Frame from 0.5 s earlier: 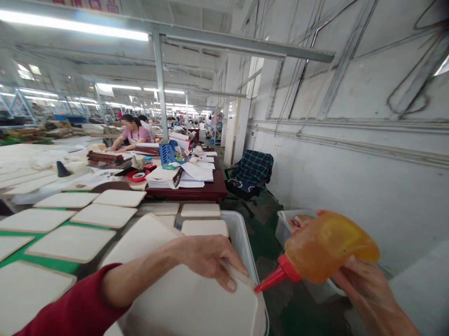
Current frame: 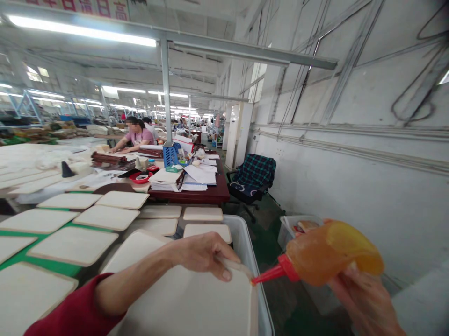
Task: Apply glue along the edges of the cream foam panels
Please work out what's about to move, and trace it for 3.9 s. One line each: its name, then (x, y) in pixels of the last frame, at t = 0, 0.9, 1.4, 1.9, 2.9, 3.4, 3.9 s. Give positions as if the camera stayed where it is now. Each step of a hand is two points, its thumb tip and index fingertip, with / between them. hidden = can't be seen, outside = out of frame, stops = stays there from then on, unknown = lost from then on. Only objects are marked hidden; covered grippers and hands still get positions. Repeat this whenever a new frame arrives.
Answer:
amber glue bottle with red nozzle: (327, 254) (304, 257) (305, 264) (305, 266) (286, 241) (269, 249) (254, 267)
cream foam panel: (184, 301) (169, 301) (167, 297) (167, 290) (176, 280) (176, 288) (168, 311)
left hand: (245, 289)/(247, 288) (213, 254)/(220, 254) (207, 246)/(215, 245) (196, 235)/(202, 236) (185, 221)/(184, 221) (178, 233)/(176, 234) (168, 249)/(173, 251)
right hand: (339, 256)/(331, 227) (310, 258)/(306, 229) (312, 265)/(306, 237) (313, 270)/(317, 240) (289, 243)/(303, 235) (270, 255)/(286, 233) (257, 272)/(267, 248)

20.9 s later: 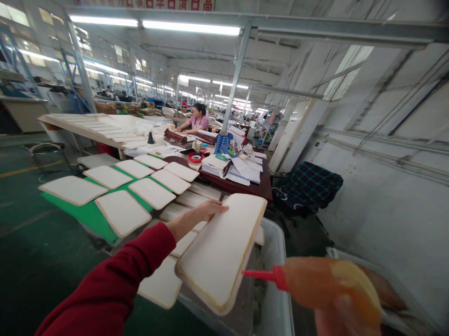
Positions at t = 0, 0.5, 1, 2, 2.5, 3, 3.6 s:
amber glue bottle with red nozzle: hidden (308, 285) (321, 276) (277, 263) hidden hidden (288, 241)
cream foam panel: (222, 247) (220, 247) (220, 241) (222, 243) (225, 242) (229, 241) (226, 244)
left hand: (229, 210)/(227, 210) (228, 210)/(227, 211) (225, 207)/(224, 207) (225, 215)/(231, 211) (230, 217)/(240, 210) (233, 214)/(242, 208) (228, 216)/(234, 208)

